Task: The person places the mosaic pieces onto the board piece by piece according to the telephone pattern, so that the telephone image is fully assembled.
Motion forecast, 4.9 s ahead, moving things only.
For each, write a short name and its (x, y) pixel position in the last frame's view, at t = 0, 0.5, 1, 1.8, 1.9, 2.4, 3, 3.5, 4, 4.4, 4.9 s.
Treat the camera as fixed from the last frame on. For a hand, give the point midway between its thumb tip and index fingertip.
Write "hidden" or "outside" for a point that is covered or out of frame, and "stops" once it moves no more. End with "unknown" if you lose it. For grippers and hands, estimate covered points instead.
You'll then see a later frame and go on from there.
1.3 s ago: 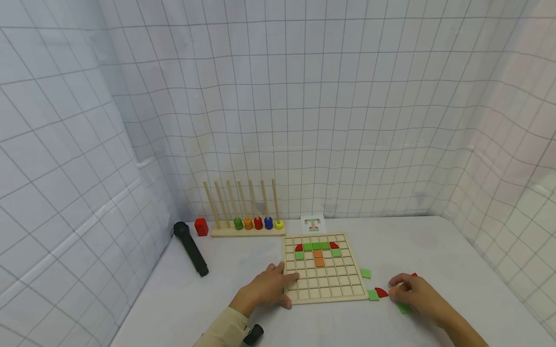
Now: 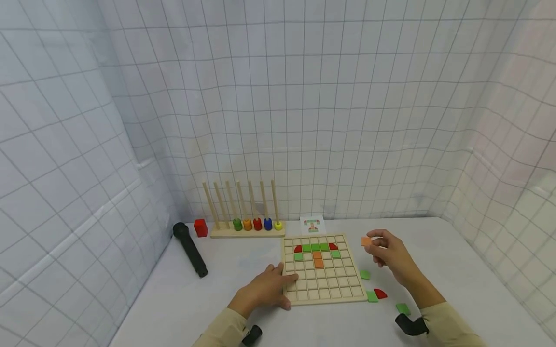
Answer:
orange square tile: (366, 242) (344, 246) (325, 262) (320, 272) stops
red quarter-circle tile: (413, 278) (413, 278) (413, 278) (413, 278) (413, 278) (413, 278) (413, 278) (413, 278) (412, 280) (410, 281) (408, 266)
right hand: (356, 241) (335, 246) (315, 262) (312, 272) (312, 271) (341, 254) (406, 262) (408, 275) (401, 280) (399, 281) (396, 267)

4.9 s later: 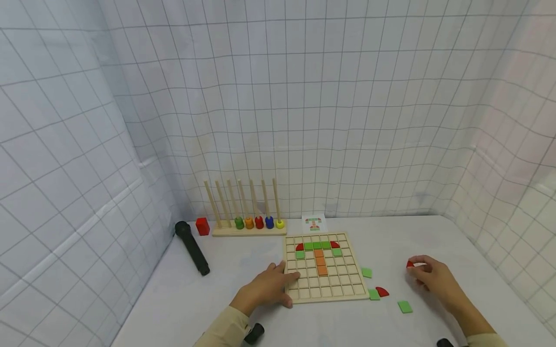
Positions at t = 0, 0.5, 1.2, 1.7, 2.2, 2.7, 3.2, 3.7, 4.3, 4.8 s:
red quarter-circle tile: (410, 264) (395, 244) (347, 251) (332, 262) (331, 270) stops
red quarter-circle tile: (382, 291) (382, 291) (382, 291) (382, 291) (382, 291) (382, 291) (382, 291) (382, 291) (380, 287) (389, 264)
right hand: (398, 265) (383, 243) (336, 252) (321, 264) (321, 271) (332, 260) (378, 269) (369, 289) (371, 289) (378, 263)

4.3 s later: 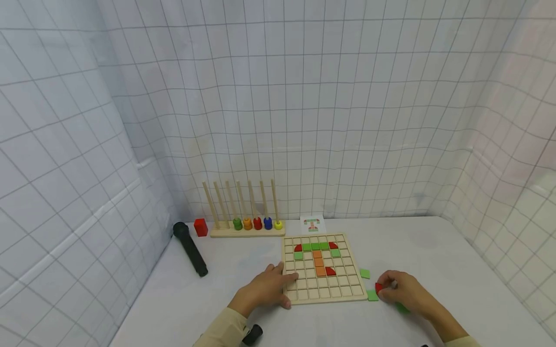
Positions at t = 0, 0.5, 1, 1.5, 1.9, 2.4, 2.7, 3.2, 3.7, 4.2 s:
red quarter-circle tile: (379, 287) (387, 265) (387, 261) (374, 253) (355, 247) (326, 248) (314, 253) (310, 272) stops
right hand: (369, 290) (376, 263) (377, 257) (363, 251) (344, 245) (315, 247) (304, 254) (300, 273) (303, 270) (350, 253)

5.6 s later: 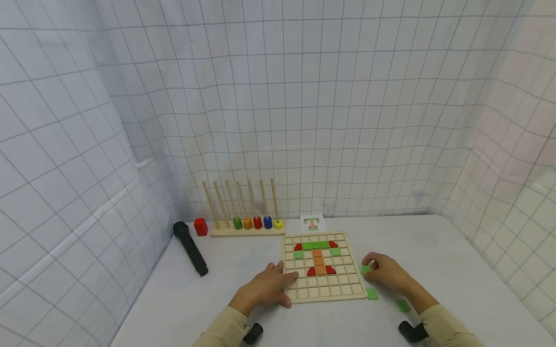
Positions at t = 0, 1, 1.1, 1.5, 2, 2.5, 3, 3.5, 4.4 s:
green square tile: (366, 270) (355, 255) (352, 257) (337, 270) (332, 278) stops
right hand: (355, 272) (344, 255) (341, 257) (328, 271) (322, 279) (326, 275) (328, 286) (326, 283) (386, 286)

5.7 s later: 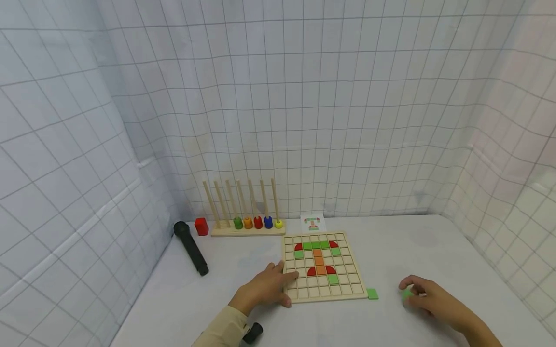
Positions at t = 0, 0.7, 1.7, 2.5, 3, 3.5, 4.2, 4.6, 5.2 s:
green square tile: (407, 294) (390, 252) (336, 259) (322, 278) stops
green square tile: (373, 294) (373, 294) (373, 294) (373, 294) (373, 294) (373, 294) (372, 294) (373, 293) (373, 274)
right hand: (392, 293) (379, 251) (326, 259) (313, 280) (314, 280) (351, 260) (361, 292) (363, 294) (359, 274)

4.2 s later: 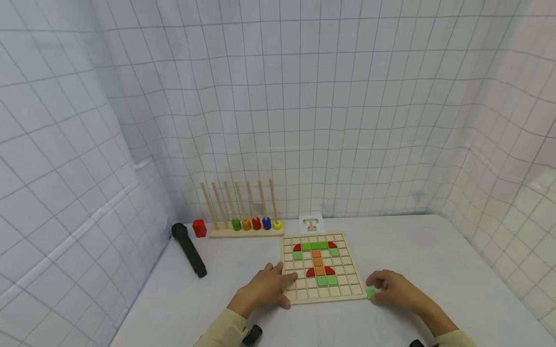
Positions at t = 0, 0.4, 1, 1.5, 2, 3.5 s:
green square tile: (371, 294) (372, 294) (372, 275) (365, 258) (345, 254) (312, 280)
right hand: (361, 293) (362, 295) (358, 275) (351, 257) (333, 255) (302, 282)

